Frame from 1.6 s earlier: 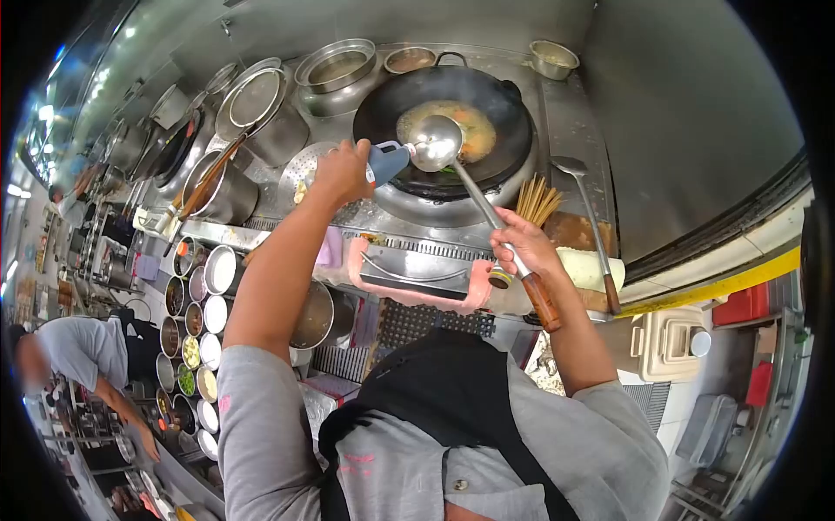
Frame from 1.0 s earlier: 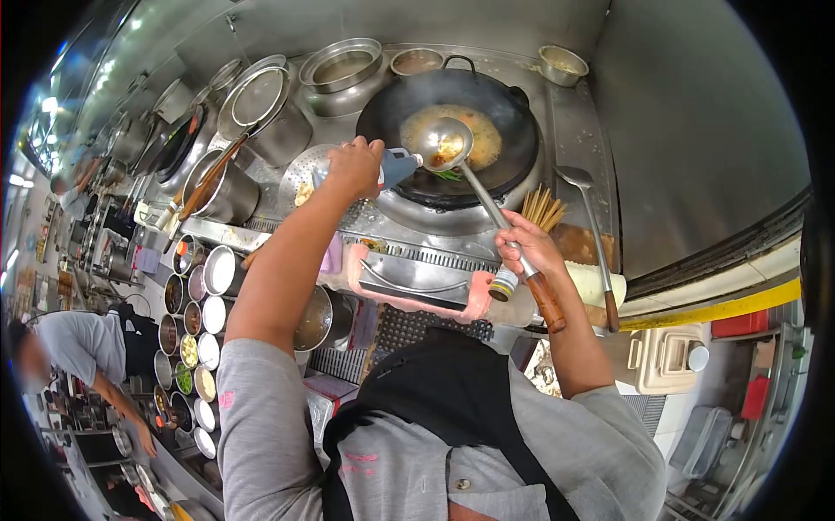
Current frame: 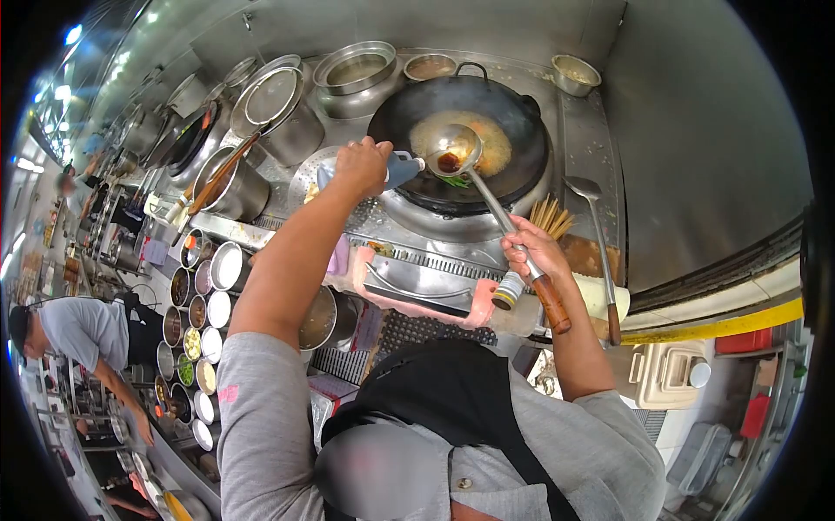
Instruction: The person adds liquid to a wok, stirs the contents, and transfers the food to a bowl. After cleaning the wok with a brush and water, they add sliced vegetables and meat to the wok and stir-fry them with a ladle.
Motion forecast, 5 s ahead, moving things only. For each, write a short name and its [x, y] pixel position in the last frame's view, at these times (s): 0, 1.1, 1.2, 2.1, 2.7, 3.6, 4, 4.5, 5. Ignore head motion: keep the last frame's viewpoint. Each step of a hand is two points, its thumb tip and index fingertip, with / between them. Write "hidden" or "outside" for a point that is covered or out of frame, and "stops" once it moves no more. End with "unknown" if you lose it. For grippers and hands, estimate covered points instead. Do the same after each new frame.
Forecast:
steel ladle with wooden handle: [487, 197] [499, 172] [498, 177] [485, 196] [467, 212] [511, 185] [500, 199] [521, 183] [491, 161]
plastic sauce bottle with orange label: [385, 169] [189, 358] [170, 410] outside outside hidden hidden hidden outside
left hand: [378, 182]/[381, 151] [251, 325]/[224, 297] [232, 369]/[206, 349] outside outside [358, 250]/[365, 237] [430, 177]/[449, 160] [216, 313]/[271, 316] [283, 335]/[281, 327]
right hand: [512, 236]/[507, 215] [509, 217]/[515, 187] [503, 212]/[504, 181] [493, 208]/[497, 184] [491, 247]/[486, 216] [524, 223]/[526, 199] [527, 258]/[523, 228] [528, 240]/[532, 209] [494, 217]/[509, 192]

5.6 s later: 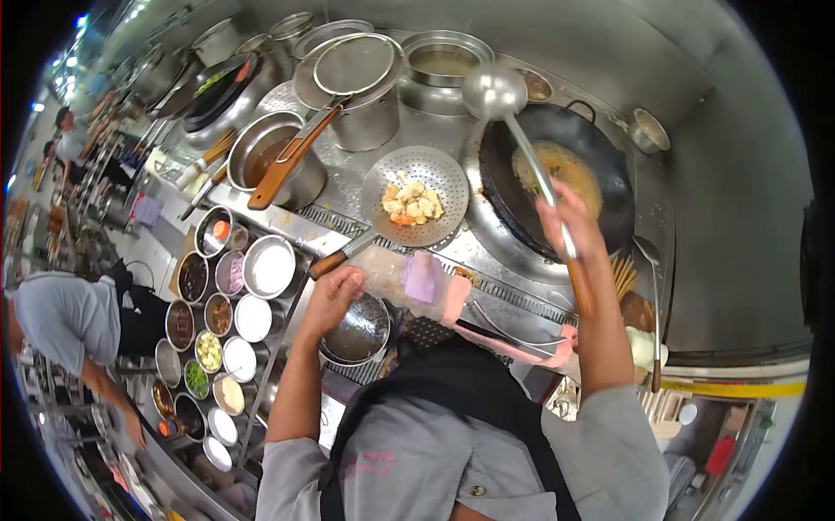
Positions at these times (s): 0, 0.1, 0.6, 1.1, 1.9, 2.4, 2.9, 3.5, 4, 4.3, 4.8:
steel ladle with wooden handle: [531, 156] [526, 121] [470, 71] [471, 65] [398, 198] [404, 211] [407, 201] [346, 262] [330, 275] [320, 286] [328, 282]
left hand: [360, 278]/[366, 282] [372, 287]/[377, 283] [341, 344]/[341, 334] [350, 325]/[351, 314] [344, 178]/[331, 164] [360, 188]/[359, 187] [272, 242]/[276, 230] [282, 272]/[278, 251] [278, 265]/[275, 259] [258, 249]/[261, 244] [282, 271]/[280, 256]
right hand: [548, 206]/[543, 182] [539, 167]/[538, 143] [471, 92]/[473, 90] [493, 69]/[491, 75] [451, 236]/[436, 221] [440, 258]/[425, 234] [448, 283]/[447, 239] [400, 322]/[386, 292] [375, 330]/[364, 303] [366, 333]/[355, 308] [371, 332]/[360, 309]

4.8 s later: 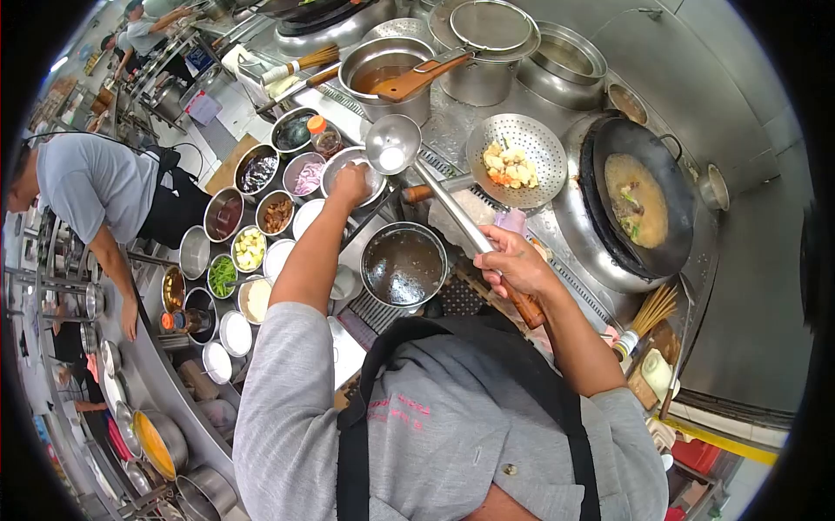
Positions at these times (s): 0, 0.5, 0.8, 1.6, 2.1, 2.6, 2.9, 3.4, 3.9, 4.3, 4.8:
steel ladle with wooden handle: [446, 201] [444, 201] [437, 205] [447, 202] [458, 202] [666, 239] [674, 247] [673, 245] [667, 252] [671, 265] [666, 260]
left hand: [365, 187]/[365, 172] [365, 174]/[363, 174] [365, 144]/[368, 138] [365, 185]/[365, 177] [362, 143]/[367, 138] [390, 168]/[399, 165] [442, 186]/[449, 181] [446, 184]/[451, 176] [425, 176]/[430, 166] [353, 192]/[354, 177] [351, 189]/[352, 177]
right hand: [477, 262]/[467, 239] [471, 261]/[461, 236] [469, 262]/[458, 234] [475, 258]/[464, 236] [488, 258]/[473, 236] [658, 298]/[657, 277] [662, 288]/[666, 273] [661, 288]/[660, 276] [661, 303]/[662, 282] [659, 315]/[662, 297] [660, 309]/[659, 292]

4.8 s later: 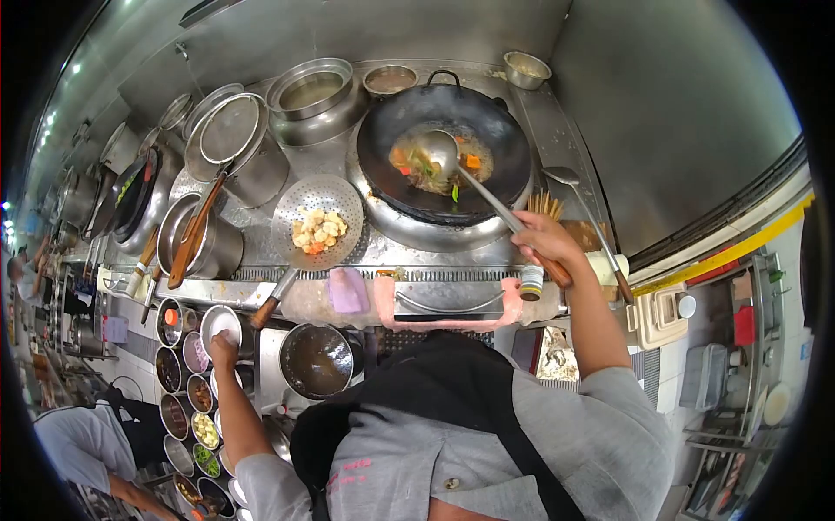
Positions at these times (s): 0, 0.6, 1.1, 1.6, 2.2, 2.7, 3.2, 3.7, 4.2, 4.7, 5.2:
steel ladle with wooden handle: [484, 193] [515, 207] [476, 170] [361, 244] [487, 206] [484, 188] [491, 187] [487, 177] [485, 177] [510, 175] [490, 180]
perforated steel skimmer with wooden handle: [317, 223] [317, 223] [317, 223] [317, 223] [317, 223] [317, 223] [317, 223] [317, 222] [309, 214] [349, 149] [391, 113]
pale meat and carrot pieces: [318, 231] [318, 231] [318, 231] [318, 231] [318, 231] [318, 231] [318, 231] [317, 231] [310, 223] [349, 157] [388, 118]
left hand: [230, 340]/[225, 331] [223, 340]/[224, 337] [228, 335]/[227, 331] [227, 332]/[227, 331] [228, 337]/[225, 330] [228, 337]/[229, 337] [226, 320]/[227, 316] [278, 310]/[269, 307] [301, 317]/[296, 317] [321, 267]/[313, 268] [362, 209]/[354, 210]
right hand: [515, 238]/[504, 223] [540, 269]/[533, 243] [506, 240]/[504, 211] [427, 298]/[410, 269] [548, 271]/[532, 234] [512, 237]/[507, 211] [519, 244]/[517, 215] [512, 230]/[510, 204] [501, 220]/[502, 193] [524, 223]/[530, 196] [513, 222]/[507, 200]

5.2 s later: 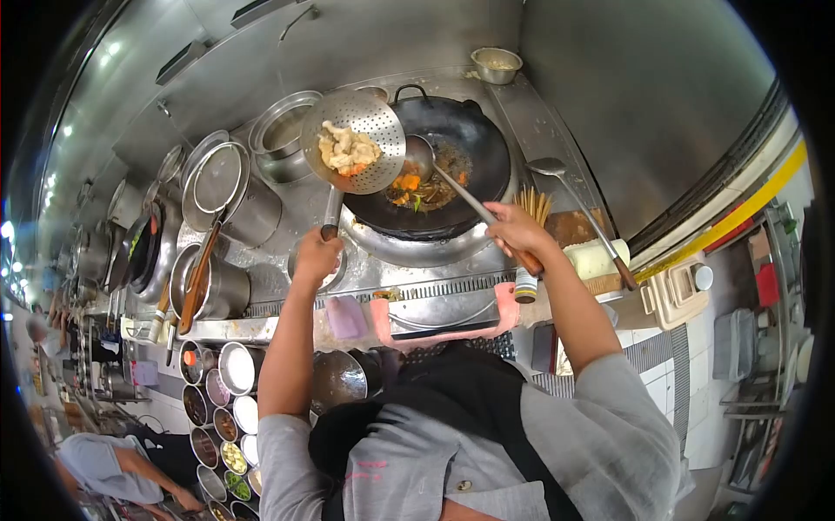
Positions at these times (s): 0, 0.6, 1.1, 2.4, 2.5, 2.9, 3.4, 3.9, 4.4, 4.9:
steel ladle with wooden handle: [459, 190] [471, 191] [475, 173] [470, 223] [469, 208] [470, 210] [470, 197] [502, 173] [483, 187] [485, 191]
perforated steel skimmer with wooden handle: [354, 142] [316, 138] [295, 245] [306, 248] stops
pale meat and carrot pieces: [347, 150] [425, 172] [425, 172] [419, 178] [423, 171] [419, 175] [421, 153] [418, 171] stops
left hand: [340, 240]/[334, 242] [320, 244]/[312, 244] [299, 327]/[300, 329] [445, 244]/[427, 258] [445, 245]/[432, 258] [446, 238]/[433, 252] [458, 264]/[443, 274] [446, 228]/[433, 241] [315, 300]/[309, 296] [353, 318]/[331, 310]
right hand: [488, 229]/[482, 206] [501, 241]/[497, 215] [509, 243]/[509, 208] [531, 264]/[503, 230] [513, 239]/[489, 205] [518, 245]/[493, 211] [511, 233]/[494, 201] [520, 223]/[521, 192] [498, 237]/[500, 206] [499, 242]/[501, 211]

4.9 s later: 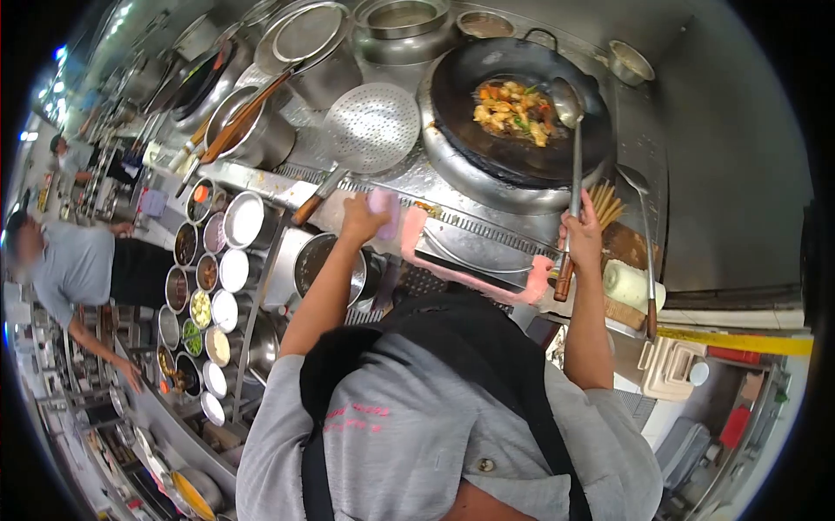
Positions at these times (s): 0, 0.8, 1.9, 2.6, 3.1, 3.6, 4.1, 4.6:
steel ladle with wooden handle: [577, 163] [580, 173] [566, 166] [615, 171] [636, 174] [635, 178] [614, 196] [565, 186]
black wok: [522, 112] [529, 110] [533, 118] [525, 118] [527, 119] [525, 121] [522, 114] [514, 140]
purple cloth: [382, 211] [501, 180] [502, 192] [500, 206] [492, 207] [496, 220] [486, 227] [447, 219]
pale meat and carrot pieces: [515, 111] [515, 111] [524, 115] [521, 117] [518, 108] [526, 95] [525, 88] [508, 139]
left hand: [386, 216]/[366, 199] [501, 143]/[502, 156] [493, 164]/[503, 177] [488, 164]/[511, 179] [480, 179]/[496, 189] [484, 186]/[500, 194] [481, 204]/[477, 191] [443, 190]/[454, 205]
right hand: [566, 217]/[580, 190] [567, 228]/[583, 201] [593, 224]/[584, 185] [625, 255]/[629, 213] [627, 261]/[640, 218] [627, 260]/[637, 222] [601, 255]/[613, 226] [581, 227]/[571, 203]

